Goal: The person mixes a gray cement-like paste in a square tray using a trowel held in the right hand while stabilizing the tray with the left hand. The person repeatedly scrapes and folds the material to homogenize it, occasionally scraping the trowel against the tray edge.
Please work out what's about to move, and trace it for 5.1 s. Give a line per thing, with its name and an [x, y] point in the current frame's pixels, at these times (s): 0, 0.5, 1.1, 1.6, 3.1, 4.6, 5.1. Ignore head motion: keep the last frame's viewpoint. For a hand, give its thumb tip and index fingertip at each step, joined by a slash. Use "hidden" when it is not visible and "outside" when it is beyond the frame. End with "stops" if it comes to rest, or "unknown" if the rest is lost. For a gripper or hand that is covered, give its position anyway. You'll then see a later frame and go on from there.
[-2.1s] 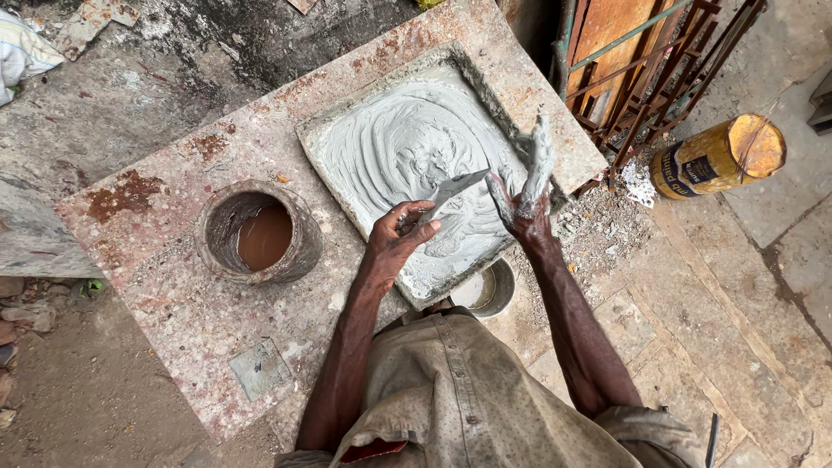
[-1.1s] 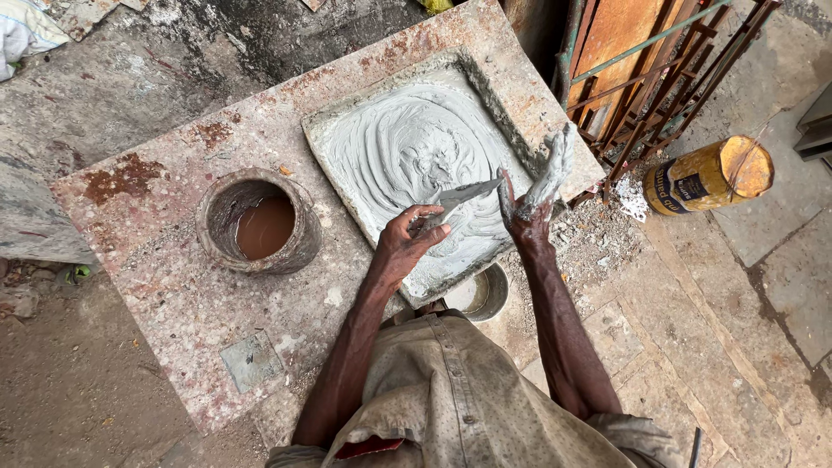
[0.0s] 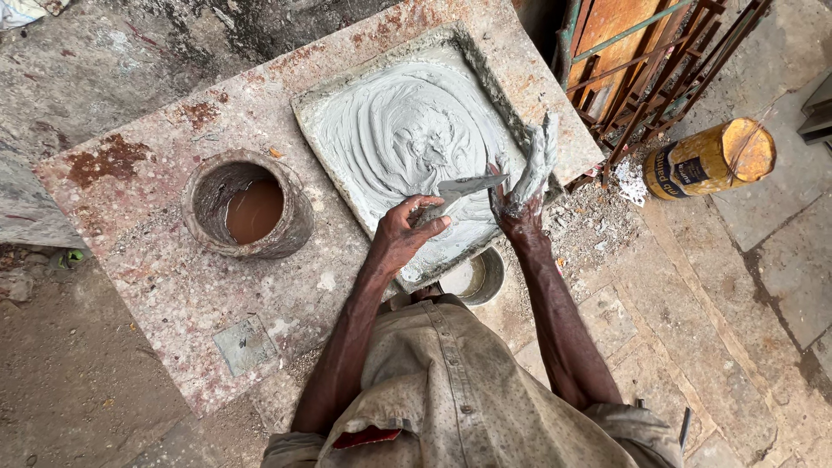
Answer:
metal scraper trowel: [452, 195] [466, 204] [435, 204] [461, 205] [421, 170] [431, 164] [445, 202]
left hand: [447, 222]/[440, 205] [461, 232]/[451, 214] [434, 226]/[424, 209] [460, 232]/[447, 212] [405, 195]/[407, 177] [417, 187]/[424, 164] [432, 236]/[423, 208]
right hand: [490, 177]/[537, 145] [489, 163]/[503, 160] [470, 195]/[512, 172] [480, 202]/[521, 163] [566, 161]/[500, 138] [526, 150]/[461, 143] [469, 214]/[485, 167]

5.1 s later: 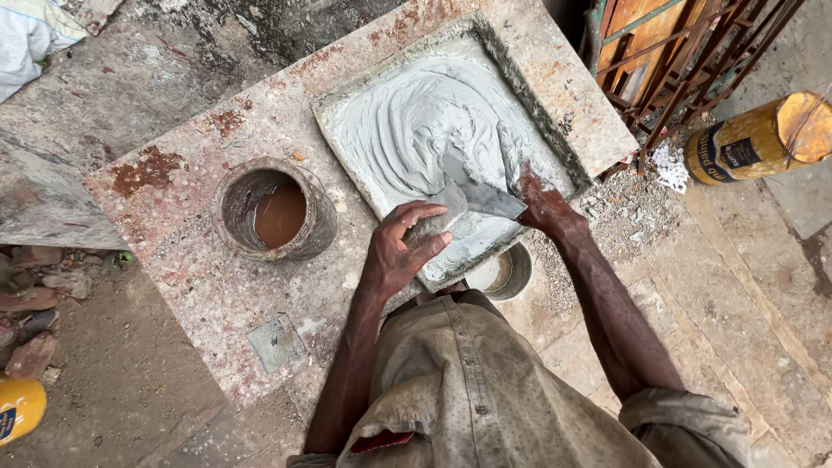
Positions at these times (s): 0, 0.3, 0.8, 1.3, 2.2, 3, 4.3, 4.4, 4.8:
metal scraper trowel: [462, 202] [483, 216] [462, 181] [485, 189] [450, 164] [454, 169] [409, 163] [433, 165] [446, 165]
left hand: [448, 237]/[439, 208] [475, 254]/[467, 227] [447, 208]/[444, 190] [486, 223]/[466, 199] [454, 194]/[438, 180] [459, 196]/[437, 184] [428, 188]/[400, 174] [443, 192]/[416, 176] [456, 189]/[432, 170]
right hand: [489, 210]/[506, 162] [477, 207]/[494, 157] [469, 220]/[476, 158] [475, 184]/[487, 141] [460, 192]/[468, 160] [452, 179]/[462, 149] [464, 182]/[456, 148] [466, 174]/[463, 144] [463, 171]/[459, 149]

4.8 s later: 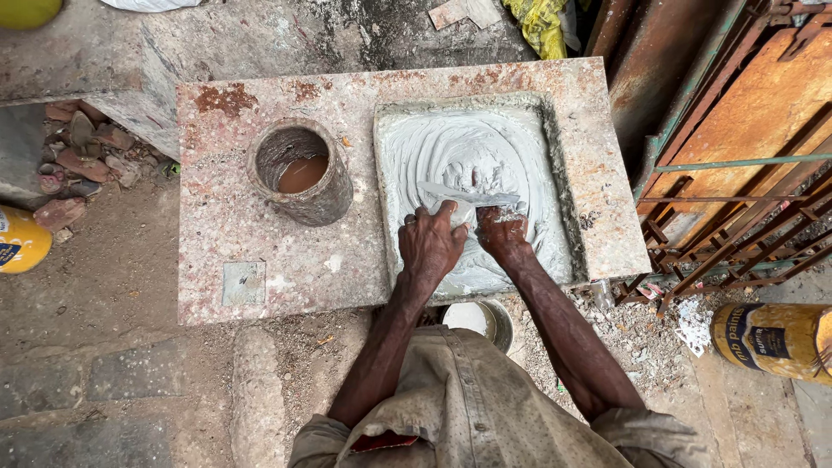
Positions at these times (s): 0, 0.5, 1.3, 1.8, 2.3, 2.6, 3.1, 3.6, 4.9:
metal scraper trowel: [463, 203] [434, 184] [430, 184] [473, 215] [458, 212] [429, 183] [454, 197] [456, 192] [480, 205]
left hand: [461, 227]/[450, 203] [436, 210]/[423, 193] [437, 208]/[421, 187] [460, 237]/[456, 216] [447, 218]/[447, 209] [419, 194]/[422, 182] [440, 210]/[451, 195] [433, 210]/[448, 196] [462, 219]/[479, 205]
right hand: [481, 222]/[486, 201] [488, 228]/[494, 184] [480, 225]/[470, 186] [480, 248]/[479, 218] [472, 254]/[471, 242] [559, 196]/[522, 156] [548, 153]/[502, 135] [591, 155]/[529, 124] [580, 178]/[513, 144]

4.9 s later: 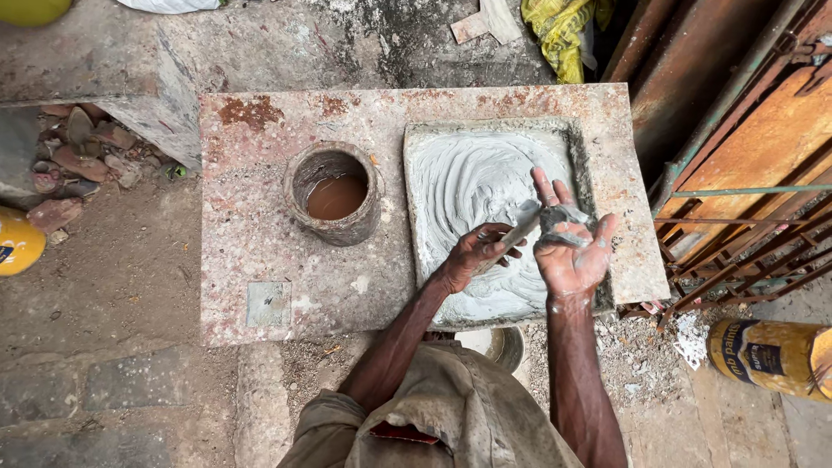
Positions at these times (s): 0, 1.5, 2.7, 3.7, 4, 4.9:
metal scraper trowel: [516, 233] [507, 240] [493, 243] [494, 224] [480, 207] [477, 213]
left hand: [500, 248]/[514, 232] [498, 267]/[491, 238] [486, 259]/[481, 244] [485, 244]/[474, 227] [478, 231]/[465, 211] [474, 230]/[466, 219]
right hand: [620, 213]/[554, 176] [529, 256]/[531, 242] [500, 269]/[500, 245] [505, 258]/[499, 227] [502, 269]/[500, 231] [497, 267]/[493, 229]

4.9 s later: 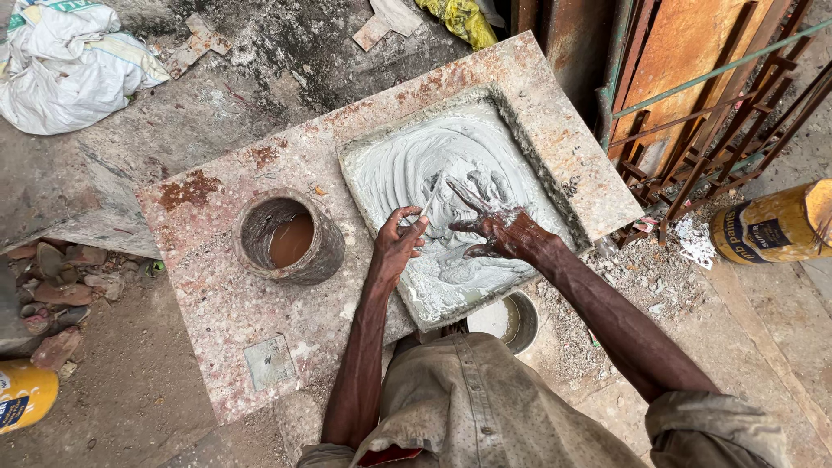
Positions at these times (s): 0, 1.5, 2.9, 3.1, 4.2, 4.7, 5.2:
metal scraper trowel: [428, 205] [438, 197] [442, 201] [463, 217] [452, 196] [434, 203] [465, 210]
left hand: [429, 223]/[422, 214] [441, 221]/[424, 200] [436, 230]/[429, 214] [453, 239]/[444, 219] [435, 216]/[442, 197] [424, 214]/[428, 198] [449, 232]/[459, 213]
right hand: [465, 249]/[447, 214] [476, 230]/[453, 206] [467, 261]/[464, 235] [471, 253]/[465, 228] [564, 124]/[501, 101] [521, 149]/[466, 143] [560, 138]/[498, 115]

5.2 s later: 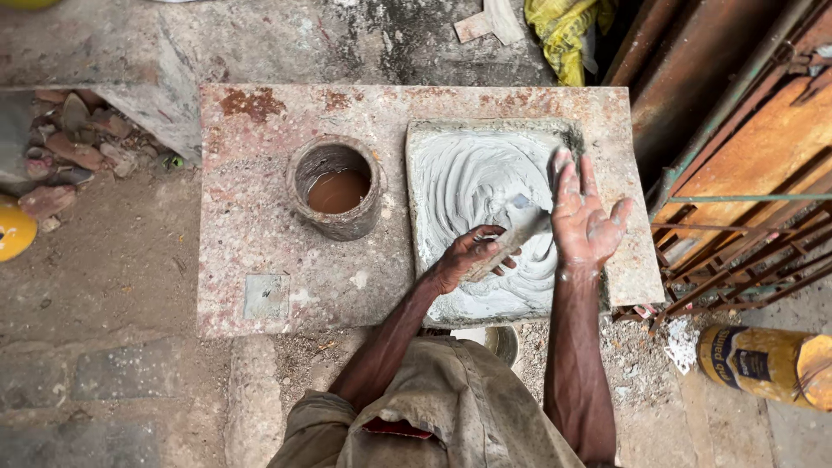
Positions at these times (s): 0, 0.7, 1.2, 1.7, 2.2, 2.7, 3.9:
metal scraper trowel: [515, 230] [496, 216] [493, 227] [504, 228] [474, 222] [502, 248] [499, 246]
left hand: [494, 245]/[505, 231] [481, 227]/[489, 213] [482, 229]/[491, 221] [485, 237]/[488, 228] [469, 228]/[465, 216] [488, 268]/[483, 244] [490, 265]/[482, 241]
right hand: [634, 200]/[585, 155] [607, 230]/[554, 204] [495, 237]/[511, 195] [576, 229]/[547, 201] [473, 256]/[495, 224] [481, 269]/[502, 252] [488, 273]/[495, 251]

